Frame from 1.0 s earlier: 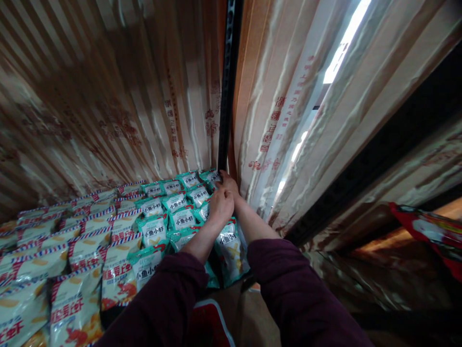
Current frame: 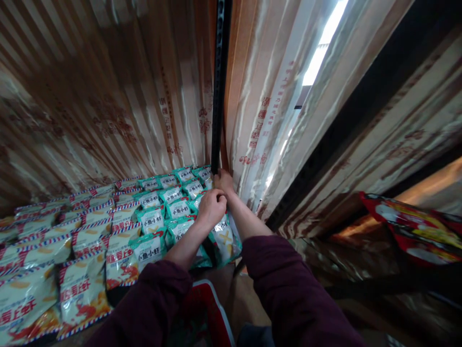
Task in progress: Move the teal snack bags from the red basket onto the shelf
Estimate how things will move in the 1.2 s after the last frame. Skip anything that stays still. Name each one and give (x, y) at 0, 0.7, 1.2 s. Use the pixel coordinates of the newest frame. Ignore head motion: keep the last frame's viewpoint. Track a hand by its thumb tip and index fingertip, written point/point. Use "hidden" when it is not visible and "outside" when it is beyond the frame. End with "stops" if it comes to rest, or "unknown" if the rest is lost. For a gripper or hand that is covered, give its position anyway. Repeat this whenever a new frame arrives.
teal snack bag: (224, 238) (217, 231) (224, 229)
left hand: (221, 198)/(226, 195) (226, 268)/(224, 246) (231, 267)/(230, 246)
right hand: (217, 176)/(218, 169) (232, 230)/(232, 212) (236, 239)/(236, 222)

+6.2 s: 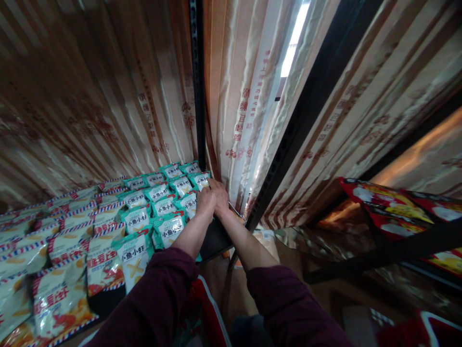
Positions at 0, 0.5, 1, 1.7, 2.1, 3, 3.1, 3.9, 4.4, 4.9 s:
teal snack bag: (189, 205) (189, 205) (189, 205) (189, 205) (195, 217) (199, 222) (200, 222) (212, 208) (214, 203) (215, 202)
right hand: (208, 188)/(206, 180) (211, 190)/(209, 181) (212, 201)/(209, 190) (212, 200)/(208, 191) (213, 202)/(207, 193) (212, 219)/(208, 212) (213, 219)/(210, 212) (222, 215)/(222, 202) (225, 207)/(221, 195) (222, 205)/(219, 192)

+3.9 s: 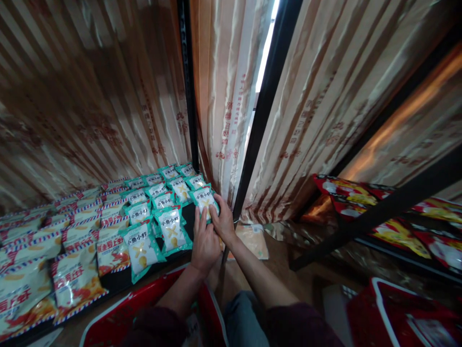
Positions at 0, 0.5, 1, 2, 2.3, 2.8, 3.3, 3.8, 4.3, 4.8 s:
teal snack bag: (172, 229) (172, 229) (172, 229) (172, 229) (172, 229) (172, 229) (172, 229) (172, 229) (170, 227) (182, 214)
left hand: (212, 235)/(218, 228) (210, 221)/(215, 214) (213, 221)/(210, 205) (211, 226)/(208, 205) (210, 227)/(206, 207) (215, 240)/(210, 219) (210, 276)/(212, 249) (178, 281)/(178, 254) (181, 263)/(179, 239) (188, 252)/(190, 229)
right hand: (212, 207)/(213, 196) (216, 201)/(212, 191) (213, 199)/(211, 189) (210, 194)/(206, 189) (215, 195)/(211, 186) (209, 216)/(202, 206) (204, 245)/(194, 236) (185, 251)/(184, 234) (182, 238)/(182, 223) (193, 226)/(193, 213)

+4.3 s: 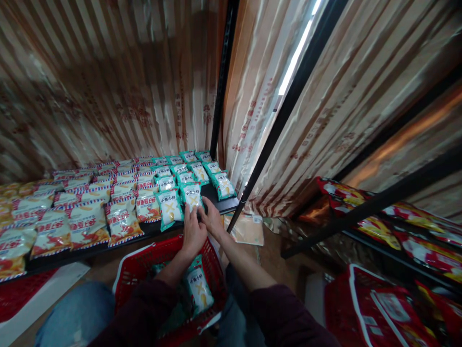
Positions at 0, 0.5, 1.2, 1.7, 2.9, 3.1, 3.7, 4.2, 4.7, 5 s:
teal snack bag: (192, 198) (204, 188) (206, 182) stops
left hand: (199, 224)/(198, 207) (207, 216)/(209, 200) (210, 197)/(210, 191) (209, 197)/(210, 190) (209, 197)/(208, 190) (208, 199)/(209, 189) (209, 200)/(208, 187) (215, 189)/(213, 179) stops
right hand: (201, 207)/(201, 197) (211, 199)/(211, 189) (213, 194)/(211, 183) (210, 193)/(209, 183) (222, 186)/(220, 177) (221, 187)/(223, 177) (221, 187)/(224, 178) (222, 187)/(224, 179) (225, 187)/(227, 179) (226, 186)/(227, 178)

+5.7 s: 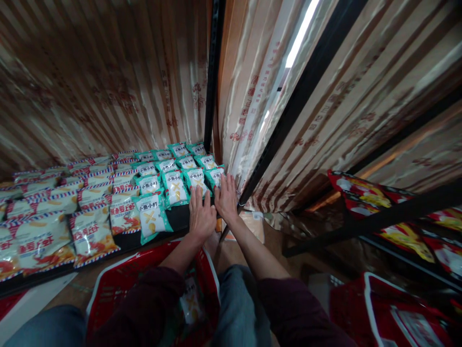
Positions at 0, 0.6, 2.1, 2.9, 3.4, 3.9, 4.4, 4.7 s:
teal snack bag: (152, 216) (152, 216) (166, 207) (201, 192) (201, 194) (218, 188) (204, 192) (203, 192)
left hand: (211, 206)/(208, 190) (198, 248)/(201, 228) (166, 235)/(162, 215) (198, 217)/(199, 199) (198, 217)/(196, 199) (212, 213)/(213, 196) (199, 213)/(199, 197) (198, 216)/(196, 198)
right hand: (218, 188)/(221, 175) (201, 230)/(193, 215) (170, 219)/(177, 205) (205, 203)/(209, 193) (205, 205)/(211, 191) (222, 203)/(227, 187) (208, 205)/(211, 190) (207, 206)/(209, 190)

